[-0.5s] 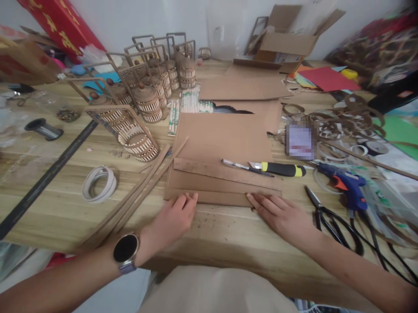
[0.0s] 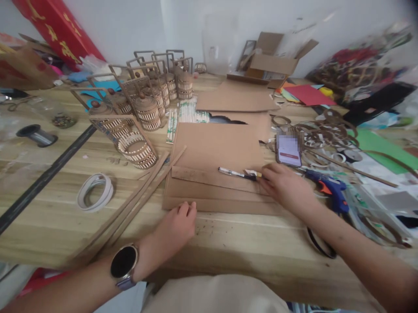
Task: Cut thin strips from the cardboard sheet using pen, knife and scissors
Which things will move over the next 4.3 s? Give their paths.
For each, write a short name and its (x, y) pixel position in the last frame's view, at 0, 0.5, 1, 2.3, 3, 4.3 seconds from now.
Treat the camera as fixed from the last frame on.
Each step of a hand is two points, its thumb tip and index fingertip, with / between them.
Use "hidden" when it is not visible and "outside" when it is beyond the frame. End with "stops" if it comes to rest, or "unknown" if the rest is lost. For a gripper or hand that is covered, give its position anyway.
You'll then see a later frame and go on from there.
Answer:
yellow and black utility knife: (266, 177) (283, 173) (287, 229) (286, 227) (311, 235) (316, 247)
bunch of thin cardboard strips: (138, 198) (138, 198) (138, 198) (193, 159) (242, 147) (242, 147)
left hand: (184, 219)/(193, 211) (191, 220)/(195, 212) (191, 218)/(196, 211) (147, 190)/(147, 197) (232, 222)/(239, 194) (221, 223)/(236, 212)
right hand: (263, 179)/(256, 175) (284, 184)/(278, 180) (288, 240)/(279, 245) (288, 228)/(274, 239) (312, 236)/(296, 235) (320, 257)/(309, 238)

